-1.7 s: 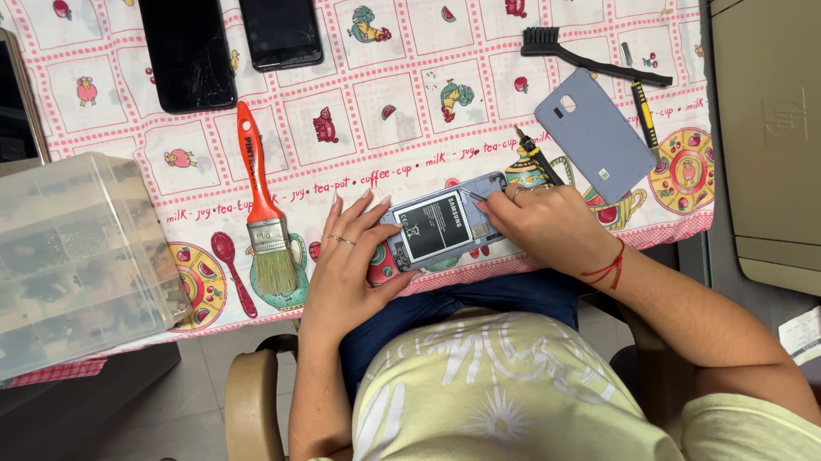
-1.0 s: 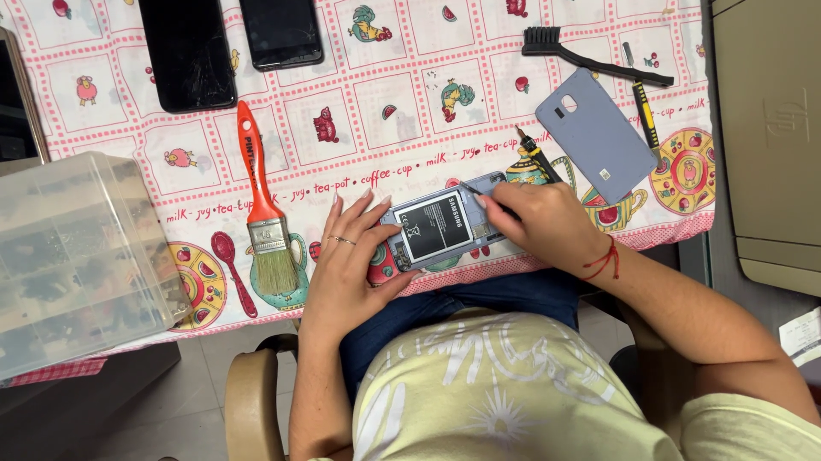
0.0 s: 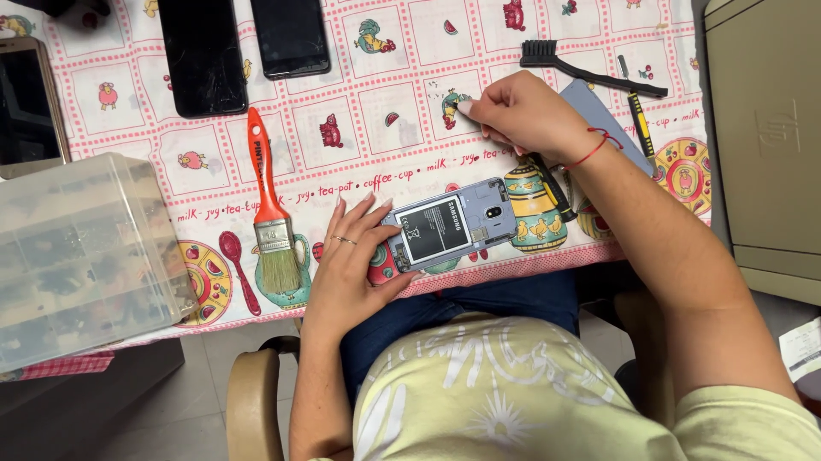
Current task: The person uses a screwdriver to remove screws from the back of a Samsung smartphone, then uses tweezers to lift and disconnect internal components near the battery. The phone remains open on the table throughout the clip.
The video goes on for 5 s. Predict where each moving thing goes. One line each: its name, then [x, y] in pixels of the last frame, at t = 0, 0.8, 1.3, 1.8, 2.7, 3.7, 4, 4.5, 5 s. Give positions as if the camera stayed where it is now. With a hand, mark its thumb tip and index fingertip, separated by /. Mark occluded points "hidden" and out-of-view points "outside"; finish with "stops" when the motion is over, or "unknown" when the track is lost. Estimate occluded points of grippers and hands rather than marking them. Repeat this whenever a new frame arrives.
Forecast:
open Samsung smartphone: [449, 225] [453, 217] [456, 223] [439, 223] [424, 212] stops
black tweezers: [459, 105] [502, 79] stops
black and yellow screwdriver: [552, 186] [531, 152] [536, 176] [505, 238] [544, 204] [499, 222] [490, 221] [492, 222] [483, 221]
left hand: [417, 273]/[398, 233] [420, 265]/[384, 206] [415, 260]/[393, 196] [430, 248]/[393, 208] [394, 265]/[416, 212] [417, 251]/[405, 201] stops
right hand: [461, 104]/[499, 131] [519, 159]/[544, 154] [533, 176]/[551, 176] [505, 241]/[512, 238] [547, 217]/[539, 201] [527, 231]/[543, 232] [503, 236]/[537, 234] [497, 247]/[544, 229] [485, 233]/[537, 225]

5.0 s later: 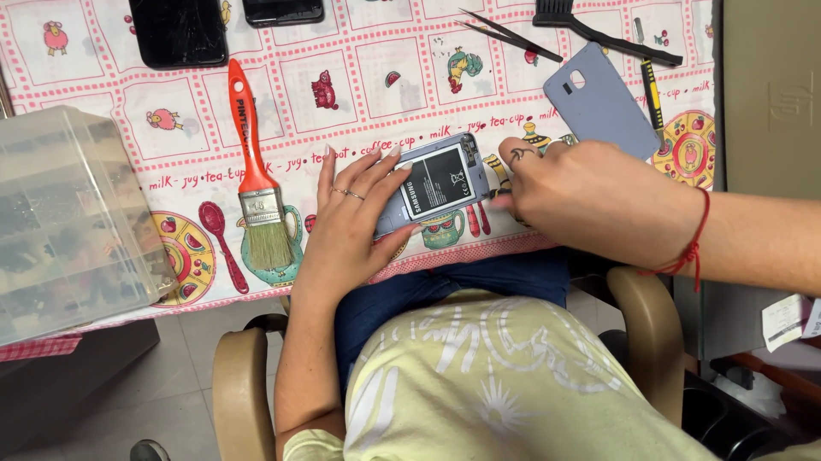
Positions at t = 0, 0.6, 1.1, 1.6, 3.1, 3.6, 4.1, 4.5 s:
right hand: [494, 207]/[548, 199] [526, 191]/[535, 199] [544, 186]/[540, 206] [542, 190]/[544, 207] [560, 174]/[546, 174] [554, 177]/[534, 194] [565, 175]/[547, 192] [563, 175]/[558, 199]

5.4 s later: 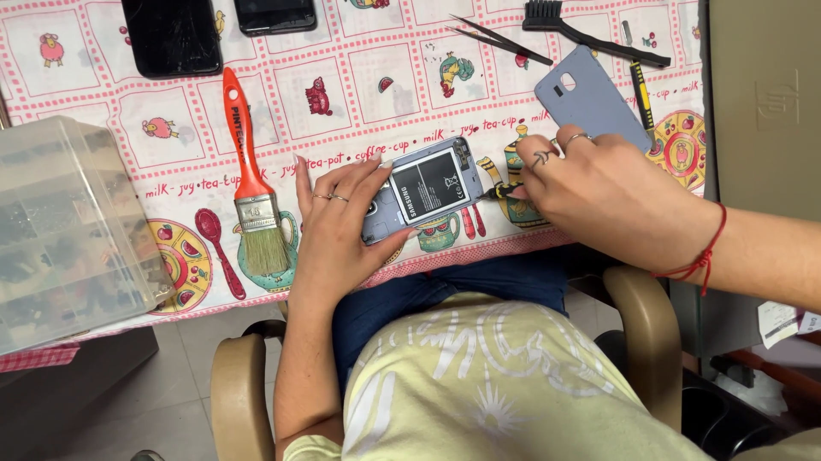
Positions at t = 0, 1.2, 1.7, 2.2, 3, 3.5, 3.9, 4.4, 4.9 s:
black tweezers: [504, 42] [504, 42] [502, 131] [501, 206] [495, 205] stops
black and yellow screwdriver: [509, 192] [558, 169] stops
right hand: [520, 189]/[562, 188] [533, 112]/[558, 118] [513, 72]/[515, 48] [519, 223]/[506, 194] [511, 215]/[504, 207] [503, 217]/[502, 208] [509, 215]/[508, 210] [510, 211]/[507, 209] [506, 208]/[508, 216]

